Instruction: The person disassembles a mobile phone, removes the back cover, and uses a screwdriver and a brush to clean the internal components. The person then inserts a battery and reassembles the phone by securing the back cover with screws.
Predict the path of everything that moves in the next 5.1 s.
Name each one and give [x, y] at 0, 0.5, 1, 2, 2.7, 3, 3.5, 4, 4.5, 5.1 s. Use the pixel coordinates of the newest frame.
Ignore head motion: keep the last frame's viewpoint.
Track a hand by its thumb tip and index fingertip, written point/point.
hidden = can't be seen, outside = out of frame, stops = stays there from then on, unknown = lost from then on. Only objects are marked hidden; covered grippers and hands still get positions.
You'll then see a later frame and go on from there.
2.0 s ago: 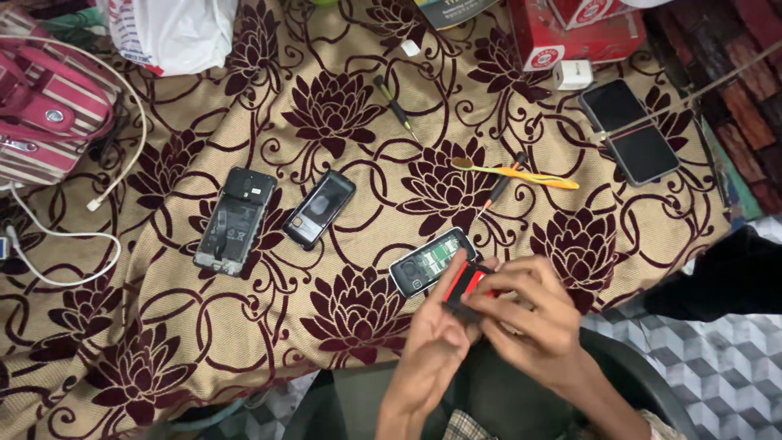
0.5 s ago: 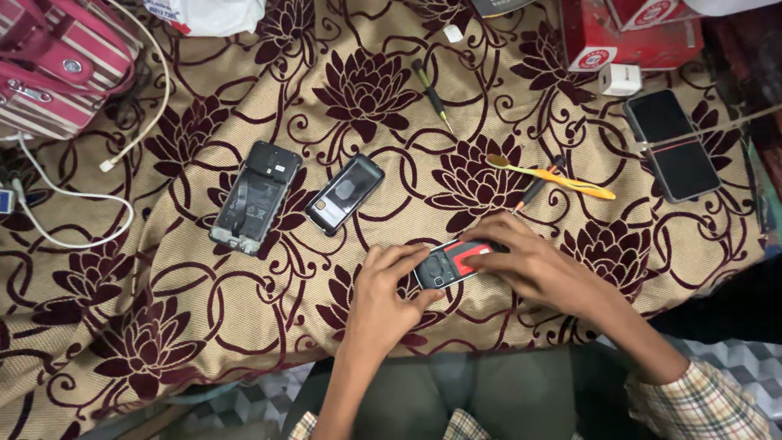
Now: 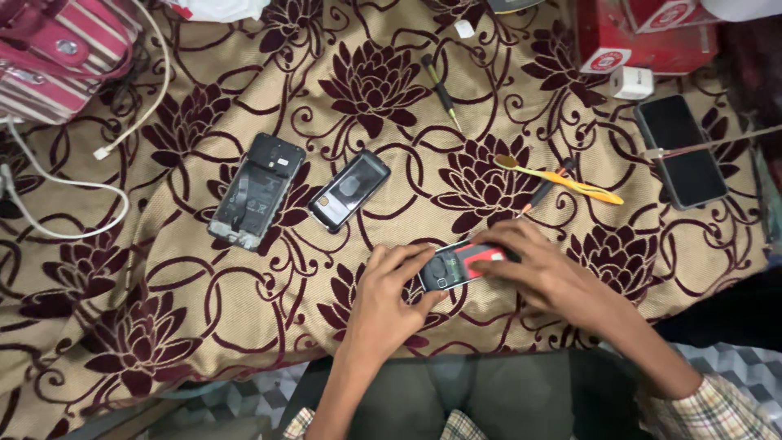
black phone back cover: [349, 191] [349, 191] [349, 191] [381, 208] [395, 229] [357, 208] [353, 214] stops
orange and black screwdriver: [545, 188] [545, 188] [545, 188] [545, 188] [545, 188] [545, 188] [536, 197] [532, 167] [474, 175] [452, 176]
left hand: [441, 296]/[431, 248] [442, 296]/[430, 247] [441, 295]/[430, 249] [374, 240]/[357, 187] [380, 255]/[401, 237] [356, 239]/[333, 195] [411, 228]/[407, 213] [407, 226]/[404, 214] [450, 304]/[438, 259] [449, 302]/[435, 259]
right hand: [506, 285]/[466, 261] [468, 293]/[435, 268] [486, 283]/[492, 239] [530, 268]/[528, 242] [562, 261]/[560, 240] [571, 230]/[573, 212] [559, 227]/[537, 195] [539, 157]/[544, 139] [468, 176]/[456, 179] [445, 178]/[453, 152]

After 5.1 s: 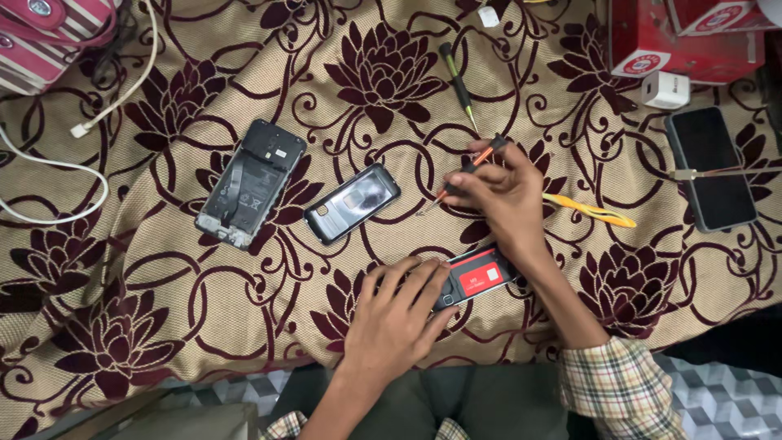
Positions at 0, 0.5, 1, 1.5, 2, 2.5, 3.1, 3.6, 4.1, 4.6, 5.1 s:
red and black phone battery: [478, 273] [479, 274] [477, 272] [483, 276] [483, 276] [483, 276] [479, 274] [496, 254] [494, 251] stops
small white-edged phone body: [469, 275] [471, 276] [470, 274] [473, 277] [473, 277] [473, 277] [475, 266] [493, 244] stops
orange and black screwdriver: [467, 170] [474, 171] [568, 187] [523, 197] [512, 195] [542, 194] [569, 233] [581, 262] [565, 267] [560, 271] [562, 276]
left hand: [454, 312]/[442, 266] [455, 312]/[443, 266] [454, 309]/[443, 265] [473, 260]/[471, 236] [465, 253]/[459, 228] [422, 246]/[432, 213] [441, 301]/[489, 265] [491, 298]/[515, 267] [477, 298]/[513, 268] [476, 300]/[513, 268] [482, 297]/[510, 270]
right hand: [460, 174]/[471, 145] [476, 173]/[486, 140] [560, 193]/[617, 156] [522, 200]/[561, 155] [513, 196]/[547, 155] [542, 196]/[582, 158] [573, 234]/[614, 201] [583, 262]/[630, 231] [568, 269]/[618, 243] [563, 270]/[615, 246] [563, 273]/[614, 252]

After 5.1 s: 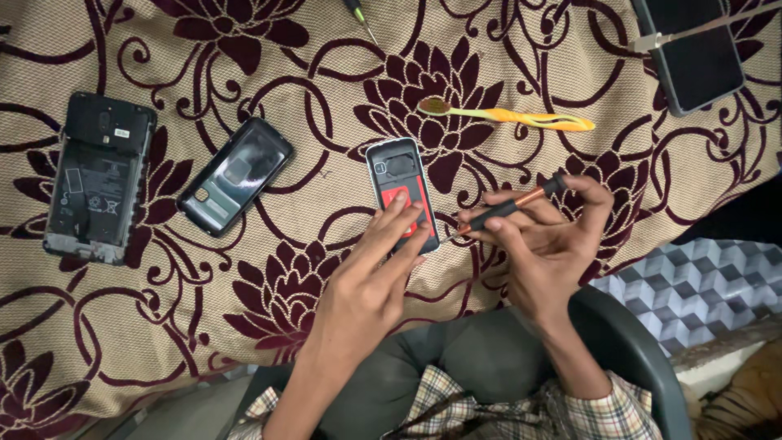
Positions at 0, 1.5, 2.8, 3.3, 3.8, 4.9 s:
orange and black screwdriver: [503, 209] [500, 213] [505, 219] [505, 219] [513, 220] [495, 252]
left hand: [405, 261]/[430, 226] [403, 263]/[428, 231] [421, 262]/[431, 226] [430, 262]/[433, 228] [424, 260]/[432, 252] [414, 257]/[425, 256]
right hand: [499, 213]/[557, 179] [495, 221]/[547, 179] [498, 224]/[560, 201] [495, 225]/[559, 203] [501, 227]/[568, 192] [481, 251]/[551, 245]

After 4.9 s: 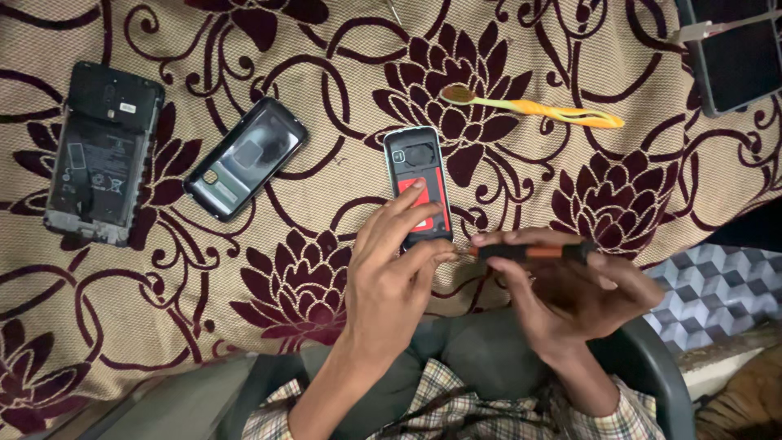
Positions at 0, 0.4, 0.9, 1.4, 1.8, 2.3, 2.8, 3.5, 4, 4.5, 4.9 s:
orange and black screwdriver: [519, 252] [510, 250] [522, 245] [516, 252] [539, 214] [530, 210] [524, 212] [529, 209] [531, 213] [533, 217] [530, 221]
left hand: [432, 251]/[444, 251] [442, 259]/[450, 243] [448, 261]/[442, 213] [447, 257]/[440, 213] [447, 257]/[442, 214] [447, 257]/[444, 215] [447, 257]/[444, 218] [454, 244]/[459, 230] [464, 255]/[461, 224] [461, 254]/[457, 219] [459, 253]/[455, 216]
right hand: [503, 249]/[583, 248] [493, 259]/[574, 246] [499, 252]/[574, 254] [494, 256]/[573, 261] [517, 227]/[603, 196] [514, 226]/[584, 182] [507, 228]/[577, 179] [510, 224]/[581, 184] [511, 229]/[585, 187] [511, 231]/[590, 199] [506, 231]/[588, 208]

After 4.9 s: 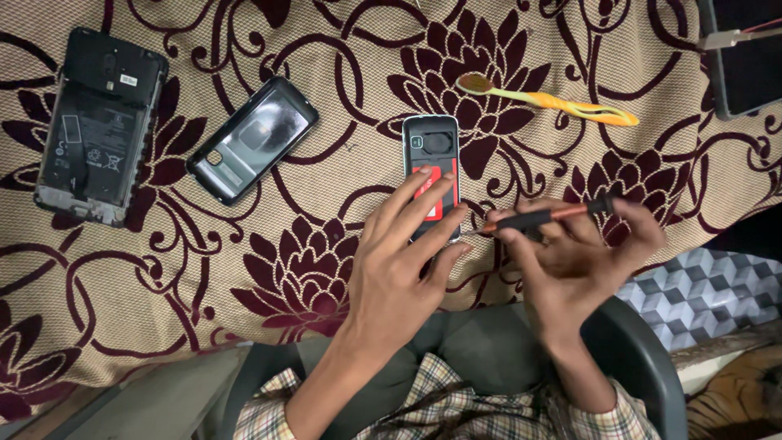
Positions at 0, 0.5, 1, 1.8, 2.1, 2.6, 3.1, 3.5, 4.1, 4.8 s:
orange and black screwdriver: [538, 218] [507, 237] [503, 231] [510, 225] [498, 232] [499, 236] [492, 240] stops
left hand: [464, 248]/[462, 210] [454, 246]/[458, 211] [443, 245]/[461, 210] [425, 259]/[465, 208] [424, 256]/[468, 209] [420, 253]/[463, 206] [419, 252]/[462, 206] [426, 254]/[464, 215] stops
right hand: [512, 227]/[600, 207] [497, 257]/[559, 229] [497, 251]/[554, 236] [490, 243]/[567, 231] [481, 246]/[543, 238] [477, 243]/[532, 241] [480, 244]/[533, 253] [492, 254]/[537, 256] [483, 248]/[540, 259] [473, 243]/[538, 253]

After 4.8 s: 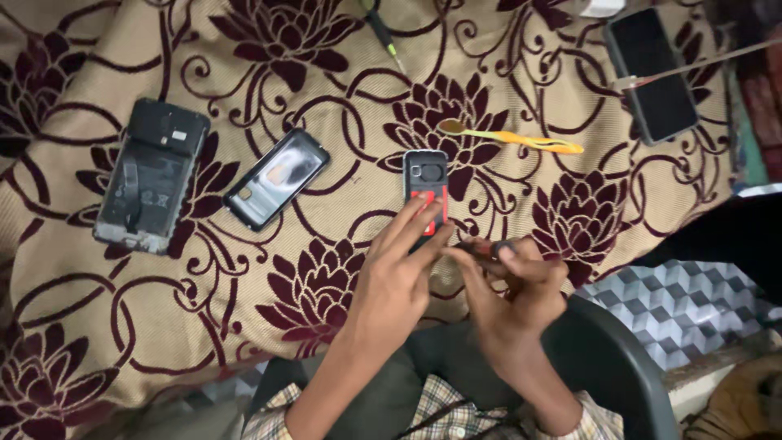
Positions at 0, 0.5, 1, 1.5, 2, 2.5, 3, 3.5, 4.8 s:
small white-edged phone body: [425, 200] [423, 198] [434, 202] [426, 211] [431, 210] [430, 212] [427, 204] [441, 207] [439, 205]
orange and black screwdriver: [479, 248] [479, 243] [488, 145] [378, 110] [385, 110] [384, 112] [467, 127] [544, 166] [530, 174]
left hand: [421, 264]/[449, 224] [432, 259]/[443, 225] [443, 265]/[449, 236] [427, 267]/[444, 238] [429, 266]/[444, 235] [427, 267]/[443, 235] [433, 260]/[435, 240] [431, 242]/[431, 205] [428, 241]/[431, 204]
right hand: [460, 252]/[514, 252] [469, 255]/[518, 255] [474, 145]/[548, 80] [374, 121]/[409, 54] [380, 124]/[414, 61] [380, 124]/[413, 62] [463, 143]/[507, 75] [544, 174]/[587, 131] [531, 176]/[572, 146]

